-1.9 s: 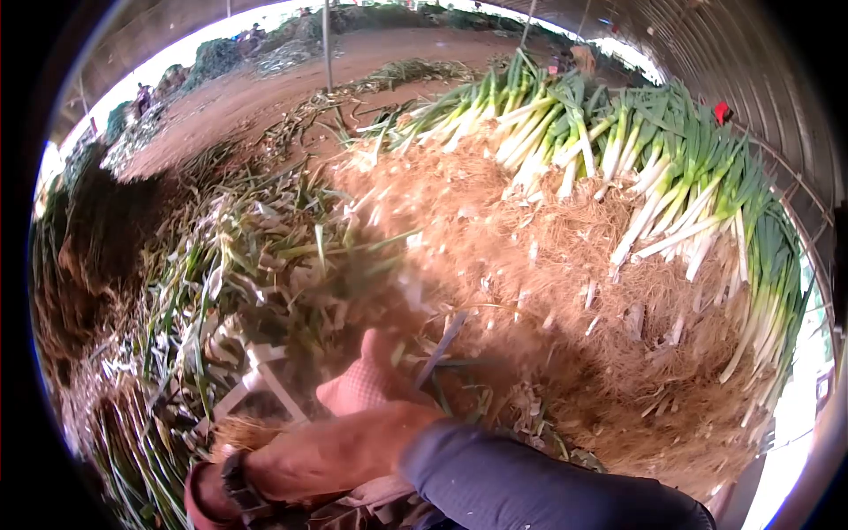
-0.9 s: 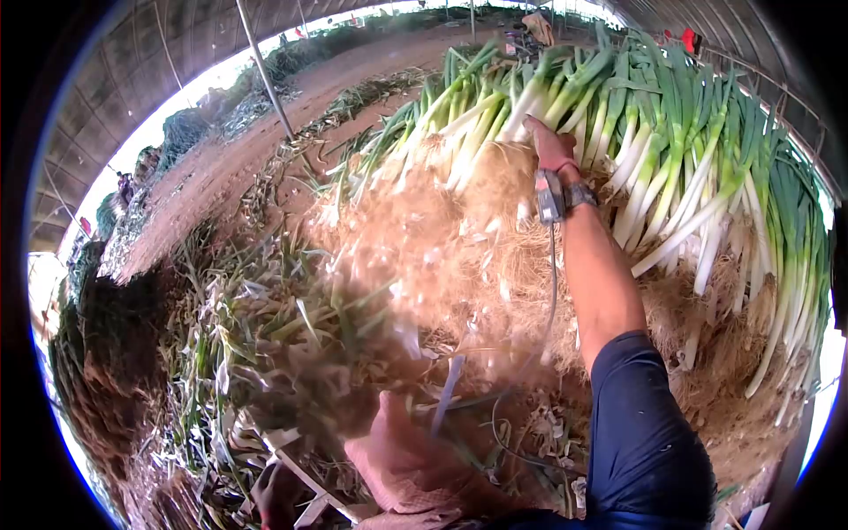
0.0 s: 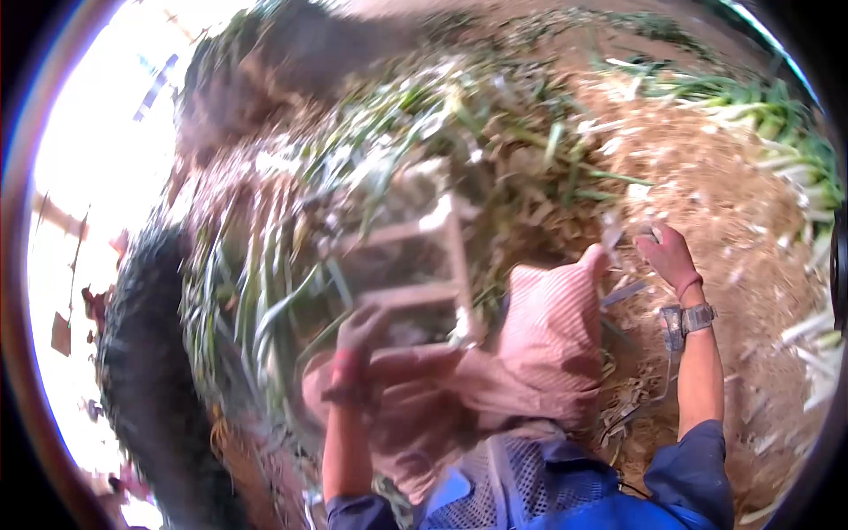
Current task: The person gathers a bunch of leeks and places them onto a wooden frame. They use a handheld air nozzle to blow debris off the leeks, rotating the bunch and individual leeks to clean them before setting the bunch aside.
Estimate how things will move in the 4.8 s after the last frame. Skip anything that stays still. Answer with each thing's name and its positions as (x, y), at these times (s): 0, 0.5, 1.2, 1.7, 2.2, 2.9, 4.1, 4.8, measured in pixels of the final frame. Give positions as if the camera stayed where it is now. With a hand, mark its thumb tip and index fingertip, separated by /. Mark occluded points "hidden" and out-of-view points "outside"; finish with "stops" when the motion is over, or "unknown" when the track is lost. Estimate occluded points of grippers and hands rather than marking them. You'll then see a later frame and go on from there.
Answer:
air nozzle with hose: hidden hidden hidden hidden hidden (289, 375) (391, 253) (397, 245)
bunch of unpeeled leeks: hidden hidden hidden hidden (302, 333) (302, 333) (268, 298) (285, 278)
left hand: (384, 309)/(386, 304) (335, 328)/(326, 323) (370, 340)/(359, 332) (379, 333)/(365, 325) (369, 331)/(355, 319) (314, 371)/(303, 361) (306, 348)/(273, 340) (317, 324)/(294, 336)
right hand: (642, 236)/(642, 232) (568, 354)/(572, 350) (592, 302)/(597, 303) (646, 294)/(652, 287) (611, 231)/(609, 238) (467, 418)/(456, 406) (390, 274)/(386, 258) (412, 289)/(403, 255)

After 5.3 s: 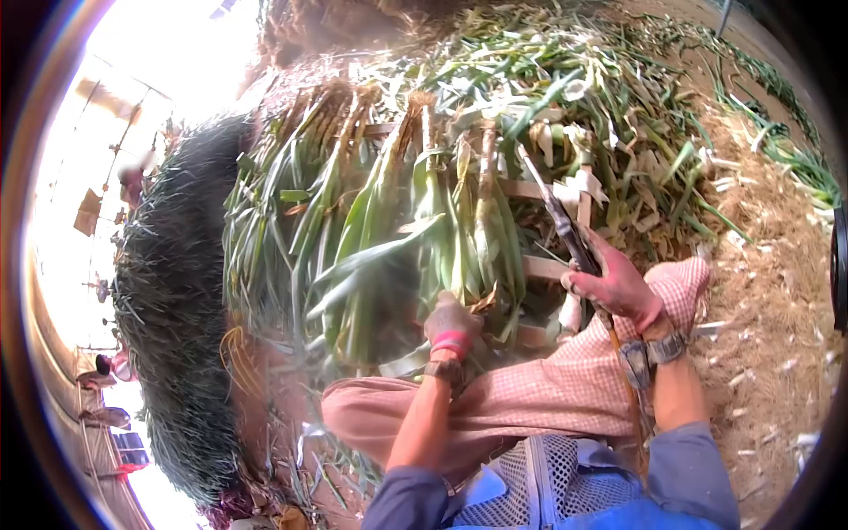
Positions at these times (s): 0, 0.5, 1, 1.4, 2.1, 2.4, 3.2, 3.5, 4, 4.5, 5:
air nozzle with hose: (567, 228) (554, 294) (541, 318) (536, 306) (565, 317) (586, 320) (560, 283) (559, 233) (561, 264) (573, 313) (508, 303)
bunch of unpeeled leeks: (457, 219) (473, 233) (456, 231) (456, 231) (456, 231) (456, 231) hidden hidden hidden hidden hidden
long leek: hidden (514, 221) (511, 235) (496, 232) (490, 201) (555, 215) (534, 222) (536, 212) (537, 207) (525, 226) (525, 226)
left hand: (473, 310)/(446, 297) (507, 289)/(497, 269) (533, 303)/(532, 295) (499, 289)/(499, 276) (511, 246)/(502, 242) (524, 276)/(525, 276) (521, 253)/(517, 271) (520, 253)/(515, 271) (523, 252)/(523, 265) (501, 140)/(506, 144) (478, 259)/(476, 259)
right hand: (572, 277)/(571, 230) (564, 344)/(576, 289) (565, 352)/(561, 302) (555, 349)/(551, 300) (575, 358)/(580, 301) (589, 355)/(597, 297) (572, 320)/(573, 275) (571, 265)/(570, 222) (574, 300)/(576, 254) (574, 353)/(585, 298) (527, 336)/(524, 286)

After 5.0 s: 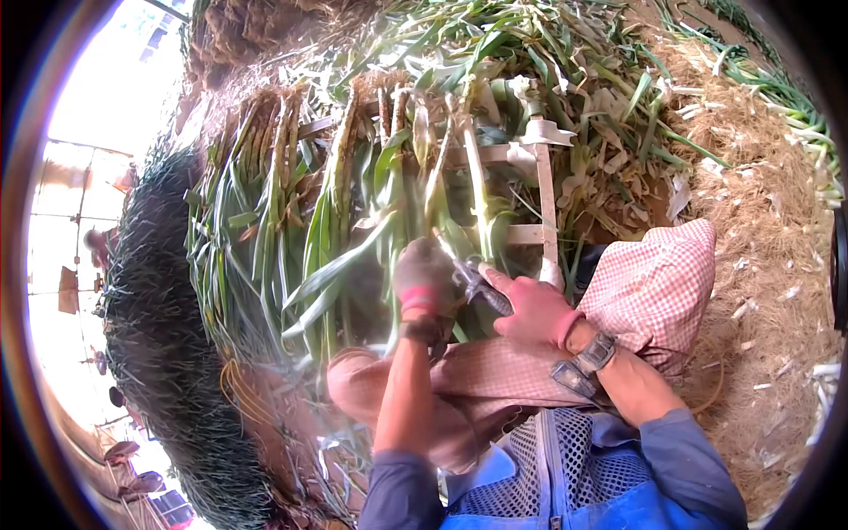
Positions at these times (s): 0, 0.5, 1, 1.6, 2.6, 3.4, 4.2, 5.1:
air nozzle with hose: (477, 285) (462, 181) (481, 260) (475, 295) (449, 274) (503, 259) (482, 297) (461, 251)
left hand: (436, 243)/(435, 243) (432, 221)/(419, 208) (440, 234)/(425, 236) (398, 276)/(393, 267) (422, 261)/(408, 266) (522, 316)/(509, 314) (455, 259)/(443, 262) (451, 260)/(442, 262)
right hand: (504, 317)/(491, 263) (479, 212)/(477, 165) (507, 299)/(499, 240) (499, 338)/(488, 280) (473, 306)/(462, 249) (526, 302)/(515, 241) (517, 331)/(499, 281) (482, 282)/(473, 233)

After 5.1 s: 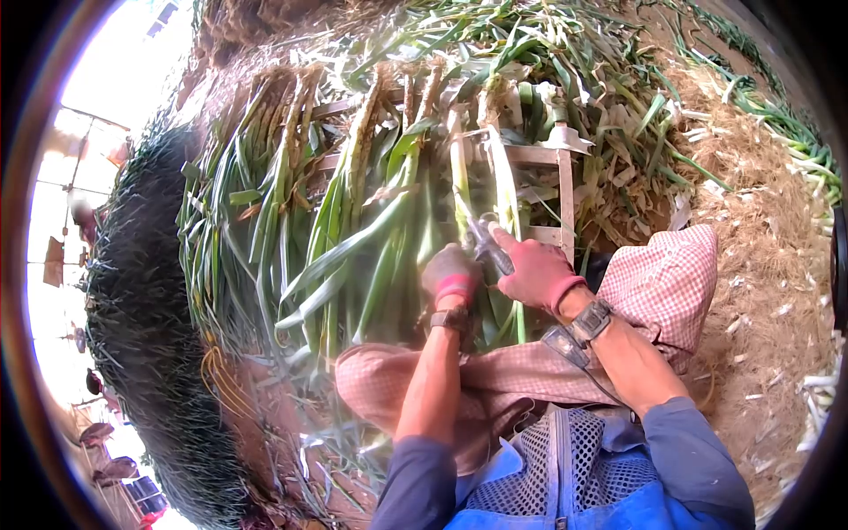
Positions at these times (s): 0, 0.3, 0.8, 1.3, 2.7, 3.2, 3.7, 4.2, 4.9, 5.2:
air nozzle with hose: (489, 245) (497, 287) (481, 213) (468, 149) (533, 310) (519, 246) (570, 278) (525, 262) (441, 193) (434, 139)
thick leek: (461, 189) (461, 189) (458, 182) (459, 192) (470, 178) (454, 130) (479, 141) (522, 163) stops
left hand: (470, 255)/(460, 257) (467, 251)/(460, 256) (481, 253)/(463, 256) (486, 253)/(461, 255) (484, 258)/(466, 266) (465, 215)/(446, 222) (485, 223)/(467, 233) (439, 215)/(424, 216) (417, 219)/(391, 200) (422, 218)/(396, 198)
right hand: (509, 278)/(502, 228) (524, 318)/(512, 268) (497, 243)/(491, 192) (492, 175)/(483, 134) (567, 345)/(552, 285) (550, 276)/(532, 227) (587, 323)/(575, 259) (555, 302)/(541, 238) (460, 224)/(453, 176) (447, 168)/(446, 126)

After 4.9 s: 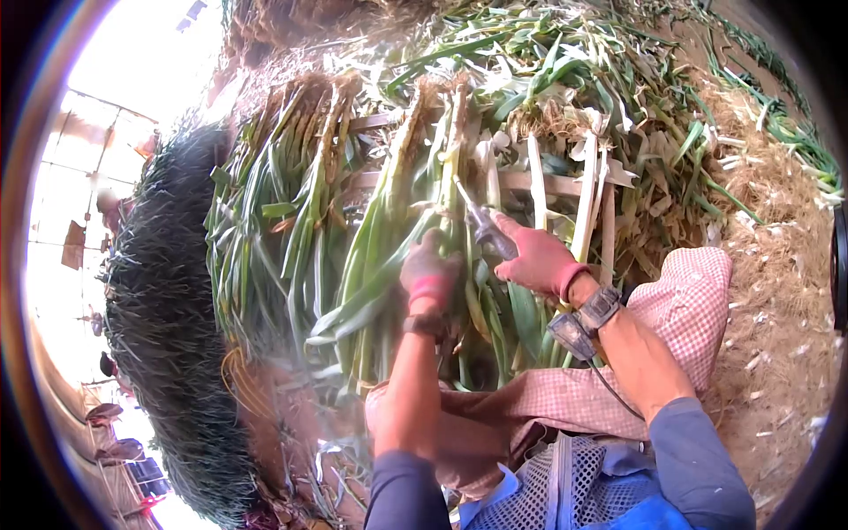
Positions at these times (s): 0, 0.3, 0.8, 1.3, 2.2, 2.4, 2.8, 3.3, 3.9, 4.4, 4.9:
air nozzle with hose: (488, 229) (482, 171) (491, 174) (536, 312) (537, 273) (514, 285) (501, 287) (475, 204) (492, 224) (556, 324) (557, 304)
slender leek: (450, 172) (455, 176) (457, 181) (468, 192) (599, 206) stops
pale-stemmed leek: hidden hidden hidden hidden (450, 225) (452, 224) (457, 223) (457, 220) (465, 224) (478, 226) (489, 226)
left hand: (460, 251)/(433, 229) (465, 250)/(438, 226) (465, 261)/(456, 252) (480, 267)/(453, 234) (465, 252)/(448, 245) (464, 255)/(445, 252) (476, 269)/(460, 266) (481, 278)/(471, 271) (491, 293)/(479, 288) (505, 303)/(487, 301) (517, 294)/(499, 303)
right hand: (506, 264)/(500, 211) (496, 204)/(494, 157) (504, 209)/(502, 161) (562, 352)/(551, 282) (557, 322)/(551, 256) (539, 325)/(532, 261) (524, 320)/(515, 259) (492, 236)/(483, 184) (511, 260)/(502, 208) (577, 368)/(566, 298) (572, 352)/(567, 283)

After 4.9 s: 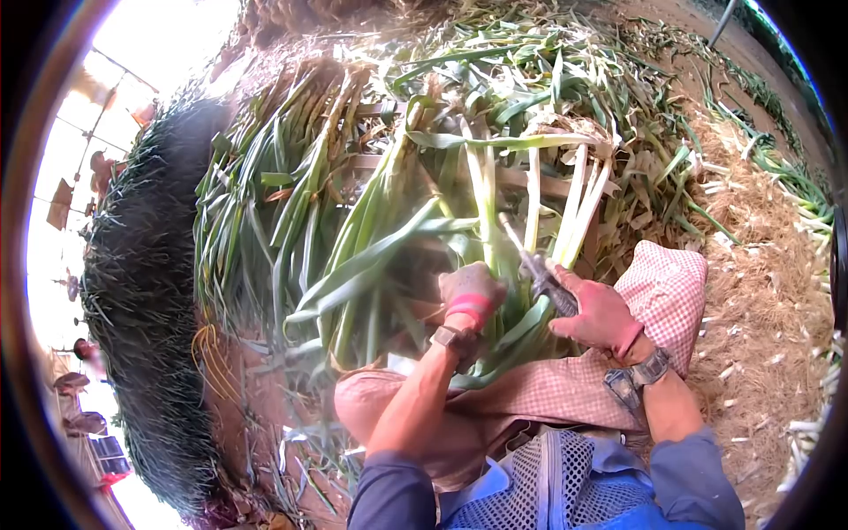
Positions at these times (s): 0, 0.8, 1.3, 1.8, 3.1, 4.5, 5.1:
air nozzle with hose: (545, 281) (543, 273) (547, 260) (537, 280) (447, 193) (475, 280) (463, 261)
pale-stemmed leek: (484, 208) (604, 225) stops
small leek: (441, 203) (441, 203) (441, 203) (445, 203) (462, 234) (492, 219) (492, 219)
small bunch of rooted leeks: (378, 196) (378, 196) (378, 196) (378, 196) (378, 196) (401, 179) (422, 188)
left hand: (504, 276)/(485, 285) (511, 243)/(481, 238) (500, 201)/(494, 212) (460, 210)/(433, 207) (483, 272)/(475, 270) (380, 208)/(367, 205) (419, 229)/(406, 226)
right hand: (557, 326)/(554, 263) (556, 310)/(553, 251) (560, 297)/(557, 240) (556, 315)/(552, 265) (475, 222)/(462, 184) (491, 314)/(488, 257) (472, 299)/(475, 246)

